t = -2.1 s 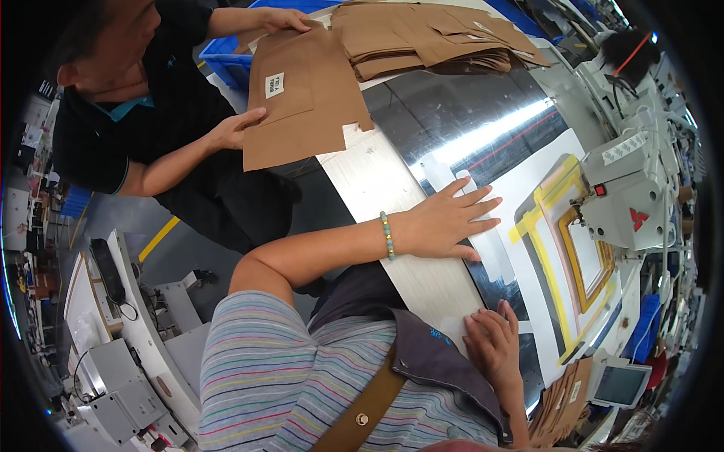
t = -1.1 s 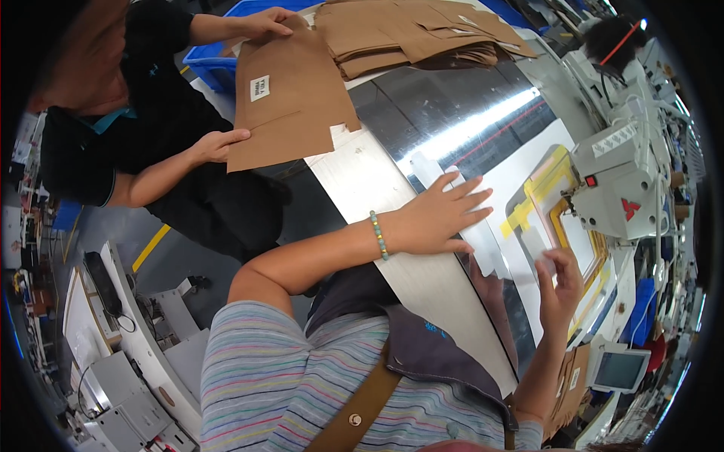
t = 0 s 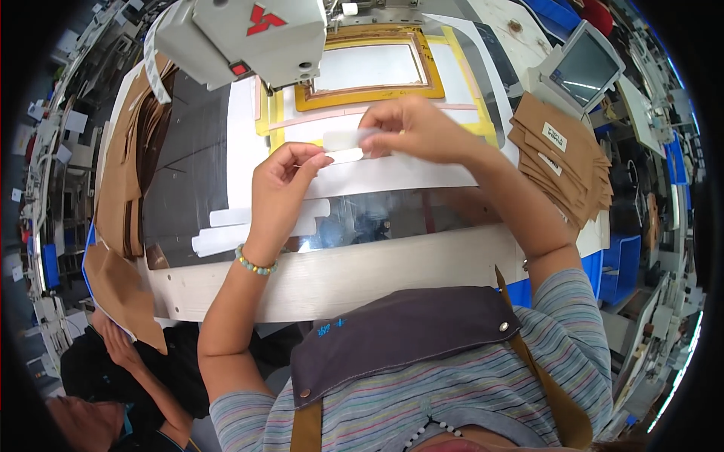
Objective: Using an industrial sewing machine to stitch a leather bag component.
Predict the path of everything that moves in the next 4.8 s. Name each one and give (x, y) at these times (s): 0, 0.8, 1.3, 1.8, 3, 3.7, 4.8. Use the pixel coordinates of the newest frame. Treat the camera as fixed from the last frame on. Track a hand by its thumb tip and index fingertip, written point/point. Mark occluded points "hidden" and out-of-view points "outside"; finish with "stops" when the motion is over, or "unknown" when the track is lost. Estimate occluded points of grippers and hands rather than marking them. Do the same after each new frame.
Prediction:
white reinforcement strip: (343, 147) (330, 80) (368, 80) (372, 81) (389, 59) (394, 61) (364, 82)
left hand: (322, 158)/(321, 151) (329, 147)/(306, 110) (325, 133)/(305, 101) (331, 129)/(312, 97) (350, 114)/(330, 99) (348, 119)/(322, 101) (213, 131)/(195, 118)
right hand: (364, 151)/(360, 145) (336, 93)/(333, 88) (404, 66)/(405, 63) (429, 79)/(434, 82) (433, 61)/(434, 65) (434, 75)/(434, 77) (417, 75)/(394, 63)

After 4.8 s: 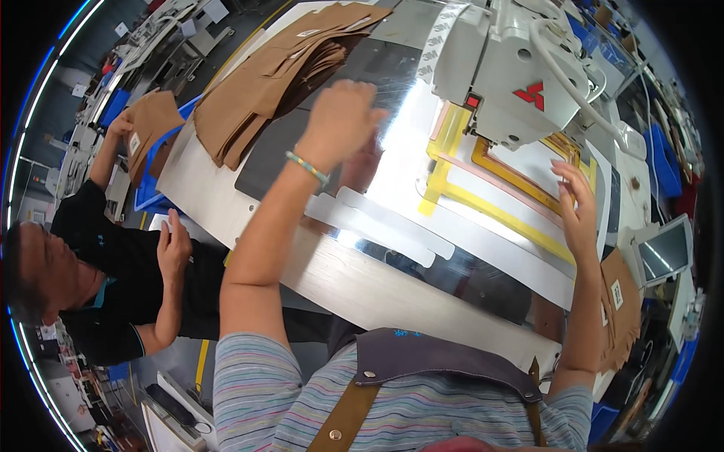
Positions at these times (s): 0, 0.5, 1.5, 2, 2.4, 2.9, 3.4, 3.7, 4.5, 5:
brown leather bag panel: hidden hidden (243, 99) (245, 87) (282, 110) (378, 141) (382, 137) (393, 129) (526, 158) (524, 157)
left hand: (380, 115)/(368, 91) (290, 83)/(282, 77) (281, 74)/(273, 69) (273, 73)/(272, 73) (299, 81)/(302, 78) (316, 198)/(326, 182) (278, 182)/(287, 171) (285, 154)/(296, 143) (421, 150)/(439, 137) (430, 167)/(444, 143)
right hand: (562, 192)/(553, 171) (552, 203)/(545, 194) (552, 202)/(546, 195) (550, 202)/(544, 194) (549, 201)/(544, 190) (452, 195)/(447, 182) (460, 190)/(456, 182) (470, 192)/(469, 189) (568, 242)/(572, 231) (561, 245)/(572, 224)

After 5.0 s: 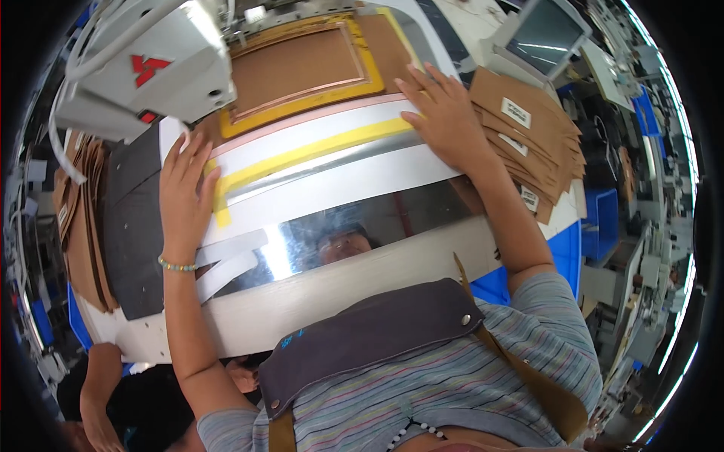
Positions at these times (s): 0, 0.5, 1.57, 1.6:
right hand: (405, 115)/(404, 85) (411, 115)/(401, 87) (513, 79)/(512, 52) (536, 78)/(536, 54)

